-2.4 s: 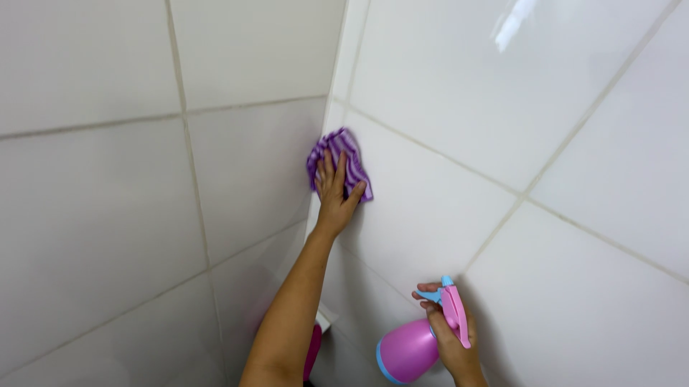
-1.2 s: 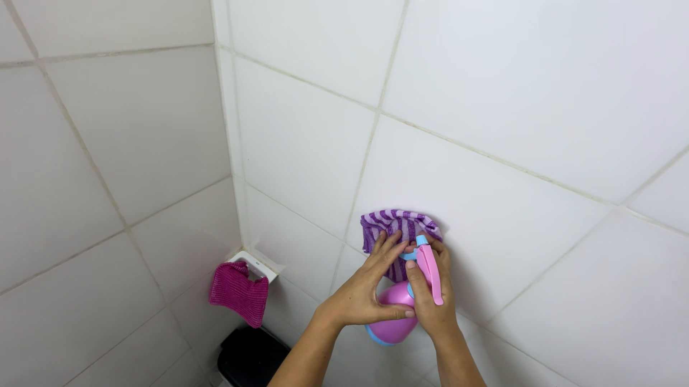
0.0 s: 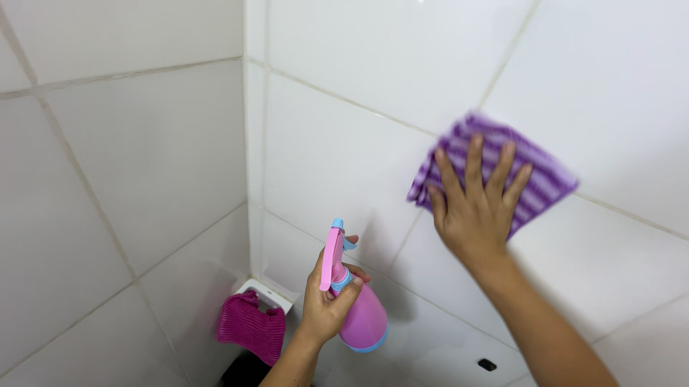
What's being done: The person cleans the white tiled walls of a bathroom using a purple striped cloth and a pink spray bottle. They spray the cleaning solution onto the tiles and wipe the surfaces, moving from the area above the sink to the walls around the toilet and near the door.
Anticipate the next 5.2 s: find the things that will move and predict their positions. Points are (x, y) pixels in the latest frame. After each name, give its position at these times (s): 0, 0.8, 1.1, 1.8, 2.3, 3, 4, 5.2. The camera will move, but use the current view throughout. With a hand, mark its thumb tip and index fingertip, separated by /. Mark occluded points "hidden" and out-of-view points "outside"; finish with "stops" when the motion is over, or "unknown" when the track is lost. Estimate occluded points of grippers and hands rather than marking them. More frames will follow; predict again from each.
purple striped cloth: (491, 177) (360, 103) (294, 158) (284, 193) (297, 283) (351, 321) (489, 325) (346, 320)
pink spray bottle: (352, 299) (249, 307) (244, 313) (214, 328) (222, 340) outside outside outside
left hand: (357, 281)/(347, 235) (234, 266)/(242, 252) (225, 274)/(237, 262) (189, 294)/(200, 278) (212, 308)/(217, 295) (271, 343)/(268, 328) outside outside
right hand: (428, 188)/(436, 152) (317, 136)/(317, 86) (275, 181)/(273, 142) (269, 218)/(258, 184) (281, 311)/(277, 276) (338, 352)/(333, 315) (458, 325)/(488, 304) (328, 336)/(335, 309)

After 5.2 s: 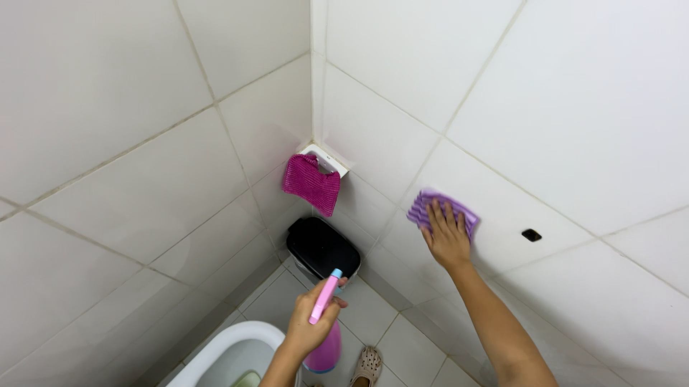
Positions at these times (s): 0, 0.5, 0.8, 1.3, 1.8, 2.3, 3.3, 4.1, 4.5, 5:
purple striped cloth: (444, 215) (543, 142) (519, 152) (391, 180) (343, 163) (330, 153) (541, 192) (557, 285) outside (606, 322)
pink spray bottle: (324, 328) (311, 298) (318, 286) (300, 282) (293, 271) (281, 281) (353, 337) outside outside outside
left hand: (335, 302)/(344, 278) (312, 276)/(320, 256) (316, 256)/(321, 242) (299, 256)/(307, 244) (288, 244)/(294, 232) (273, 253)/(277, 239) (366, 301)/(375, 284) outside/(461, 377) outside outside/(560, 374)
right hand: (424, 227)/(432, 203) (499, 158)/(517, 128) (478, 159)/(499, 126) (379, 202)/(377, 174) (339, 183)/(333, 160) (315, 173)/(316, 143) (503, 211)/(518, 175) (535, 307)/(535, 274) (668, 286)/outside (582, 340)/(588, 310)

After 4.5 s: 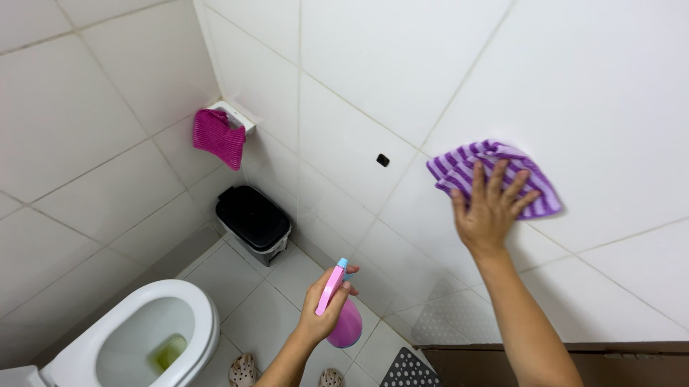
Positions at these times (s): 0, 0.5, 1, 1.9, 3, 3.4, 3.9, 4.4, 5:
purple striped cloth: (494, 180) (442, 238) (511, 169) (491, 236) (496, 231) outside (540, 297) (644, 249) (536, 301)
pink spray bottle: (340, 310) (357, 297) (394, 300) (384, 316) (355, 345) (396, 365) outside outside outside
left hand: (347, 284)/(354, 270) (362, 286)/(359, 254) (397, 284)/(399, 254) (389, 303)/(394, 275) (363, 329)/(366, 306) (401, 348)/(404, 326) (462, 386)/(460, 362) outside/(505, 368) (484, 365)/(483, 357)
right hand: (452, 193)/(476, 162) (426, 253)/(430, 229) (467, 179)/(507, 152) (465, 246)/(487, 223) (476, 240)/(494, 218) (669, 195)/outside (524, 313)/(524, 283) (600, 257)/(641, 235) (519, 316)/(521, 294)

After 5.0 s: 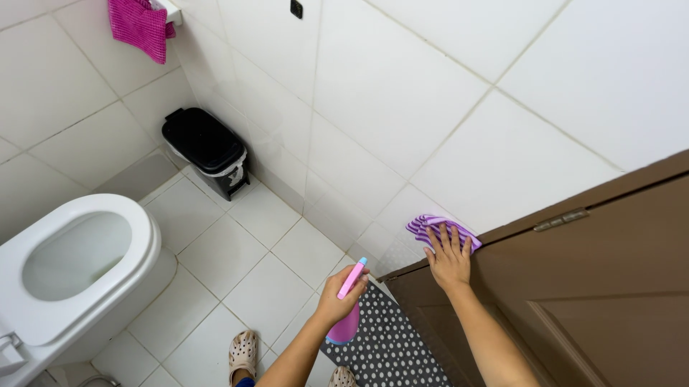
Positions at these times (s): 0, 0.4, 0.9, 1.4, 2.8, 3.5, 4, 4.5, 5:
purple striped cloth: (442, 233) (451, 244) (361, 175) (442, 251) (322, 173) (287, 120) (293, 144) (296, 149) (265, 129)
pink spray bottle: (346, 307) (350, 301) (297, 293) (330, 303) (290, 282) (249, 259) (220, 222) (200, 206) (200, 193)
left hand: (364, 278)/(367, 272) (365, 273)/(367, 273) (306, 267)/(307, 258) (337, 276)/(338, 268) (290, 260)/(288, 252) (252, 239)/(252, 233) (225, 203)/(224, 198) (203, 187)/(203, 183) (202, 181)/(202, 172)
right hand: (426, 249)/(429, 227) (432, 259)/(434, 237) (352, 193)/(353, 168) (432, 261)/(426, 238) (324, 192)/(312, 171) (281, 144)/(277, 118) (291, 162)/(286, 142) (294, 165)/(289, 147) (265, 147)/(258, 129)

